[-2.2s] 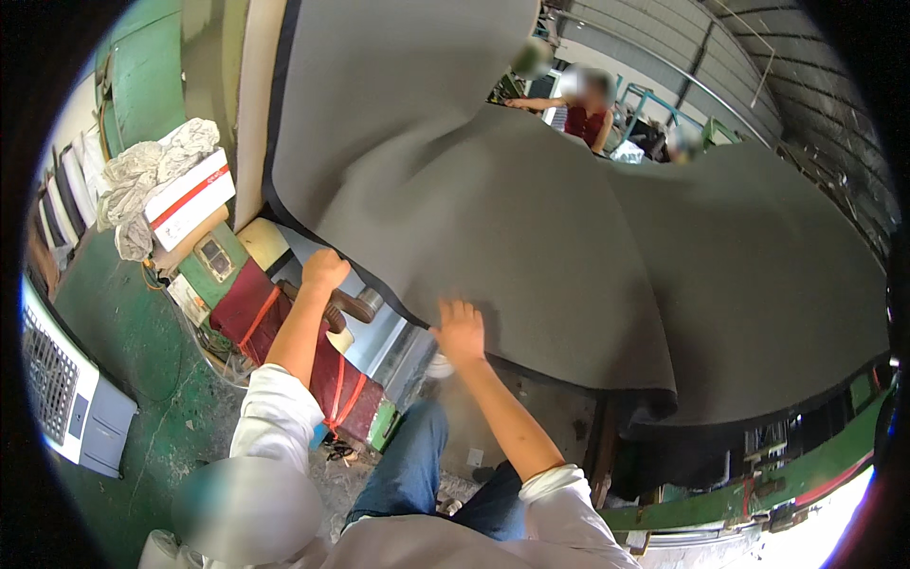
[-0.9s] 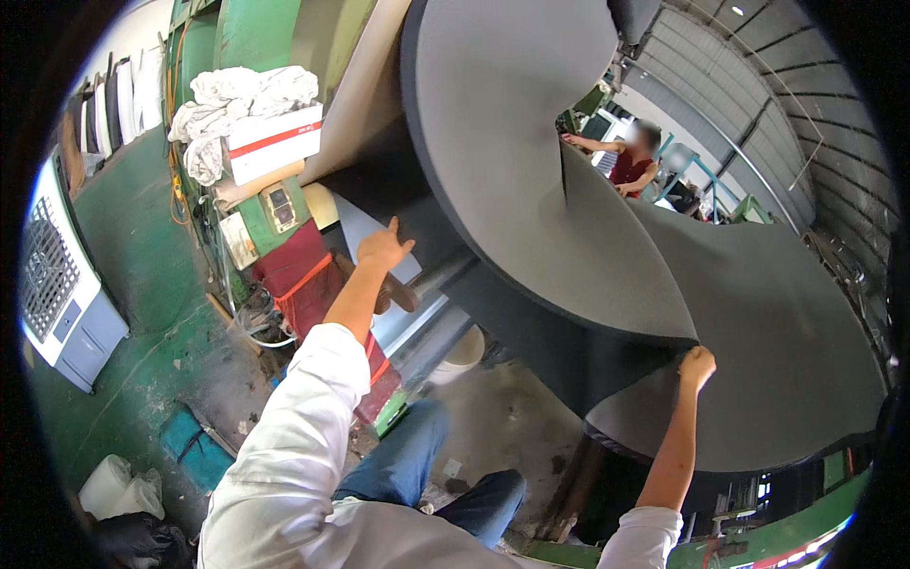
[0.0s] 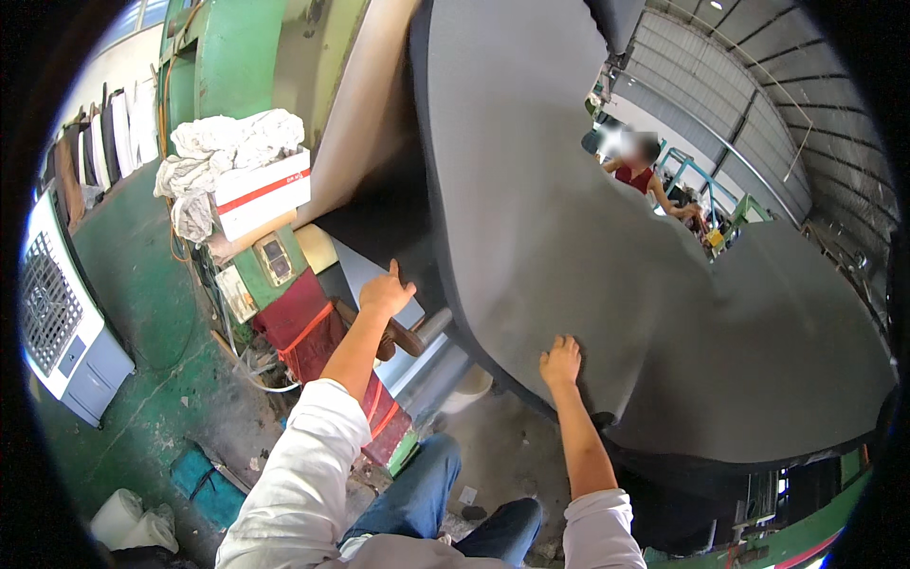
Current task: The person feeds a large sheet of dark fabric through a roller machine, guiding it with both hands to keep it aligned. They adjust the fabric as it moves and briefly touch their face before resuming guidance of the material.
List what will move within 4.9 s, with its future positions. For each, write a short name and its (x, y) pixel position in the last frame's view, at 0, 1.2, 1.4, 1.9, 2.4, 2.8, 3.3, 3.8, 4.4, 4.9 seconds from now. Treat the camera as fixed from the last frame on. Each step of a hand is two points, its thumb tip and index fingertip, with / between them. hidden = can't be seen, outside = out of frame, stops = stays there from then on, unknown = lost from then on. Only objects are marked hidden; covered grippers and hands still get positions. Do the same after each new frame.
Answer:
grey foam-backed fabric sheet: (611, 284) (710, 305) (731, 308) (844, 380) (844, 380) (844, 380) hidden hidden hidden hidden
large black fabric sheet: (395, 228) (562, 303) (568, 302) (590, 358) (646, 331) (643, 341) (618, 348) (597, 326) (589, 315) (576, 316)
left hand: (411, 286)/(392, 260) (403, 278)/(385, 256) (407, 281)/(386, 255) (400, 275)/(389, 253) (394, 262)/(385, 232) (396, 254)/(391, 235) (387, 258)/(374, 237) (371, 256)/(362, 243) (341, 236)/(338, 234) (333, 237)/(338, 240)
right hand: (543, 355)/(559, 337) (740, 384)/(749, 368) (754, 407)/(768, 384) (527, 529)/(549, 516) (449, 538)/(454, 534) (429, 527)/(432, 524) (413, 534)/(418, 533) (504, 547)/(504, 540) (592, 446)/(598, 438) (557, 448)/(561, 436)

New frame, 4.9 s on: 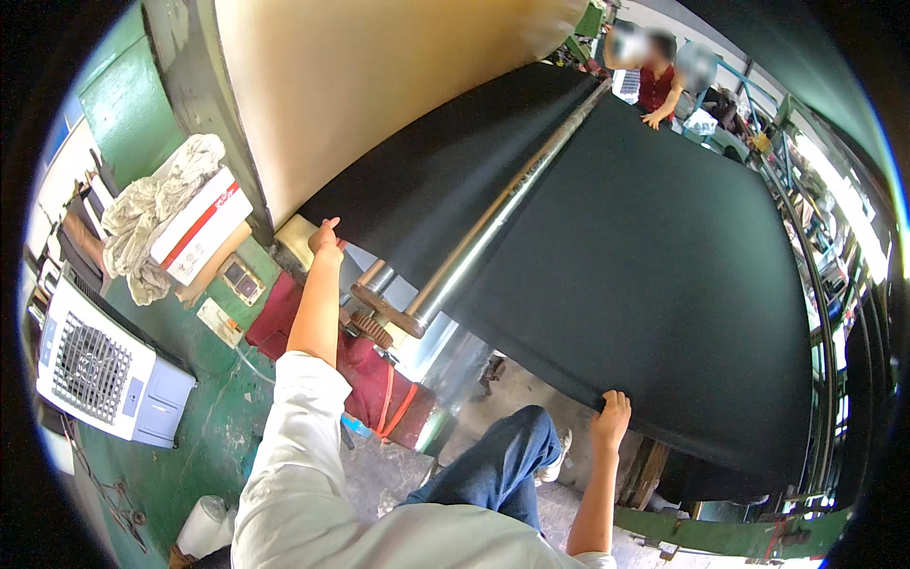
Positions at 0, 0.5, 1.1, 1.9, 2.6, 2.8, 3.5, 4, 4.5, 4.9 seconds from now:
large black fabric sheet: (611, 256) (600, 251) (594, 280) (588, 296) (588, 294) (587, 294) (588, 295) (616, 301) (647, 315) (654, 311)
left hand: (327, 217)/(334, 218) (345, 214)/(355, 214) (336, 216)/(348, 215) (343, 211)/(357, 213) (326, 212)/(343, 212) (327, 212)/(343, 211) (320, 213)/(335, 211) (330, 210)/(330, 207) (307, 210)/(323, 206) (313, 208)/(328, 208)
right hand: (602, 413)/(605, 400) (678, 406)/(684, 392) (620, 424)/(622, 415) (633, 437)/(639, 428) (655, 433)/(661, 420) (628, 432)/(634, 420) (641, 438)/(646, 425) (662, 433)/(670, 419) (606, 428)/(611, 421) (639, 433)/(645, 428)

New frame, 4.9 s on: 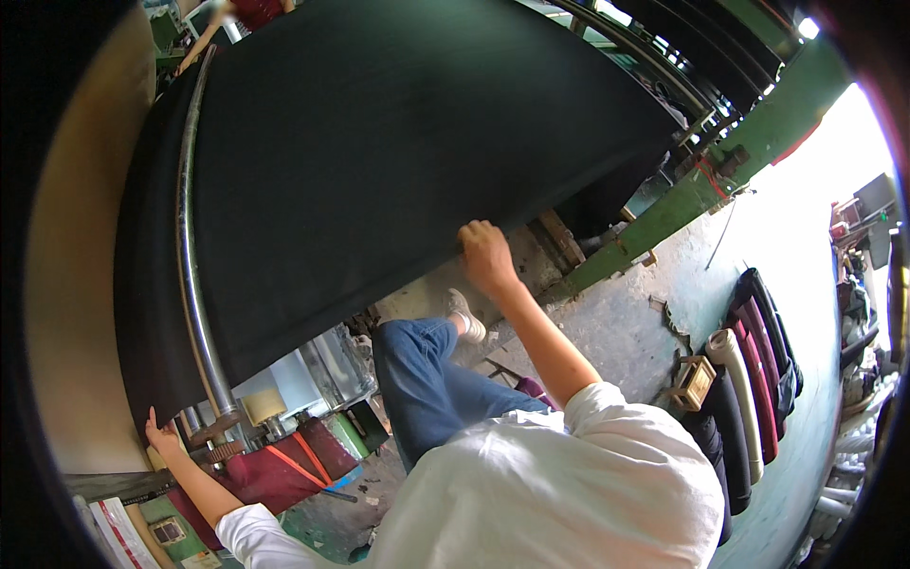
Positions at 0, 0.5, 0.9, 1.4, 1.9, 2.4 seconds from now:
large black fabric sheet: (370, 156) (378, 158) (379, 150) (374, 146) (324, 169) (285, 164)
right hand: (467, 250)/(465, 242) (436, 272)/(426, 263) (458, 264)/(456, 259) (450, 255)/(438, 240) (449, 290)/(443, 282) (462, 235)/(456, 225)

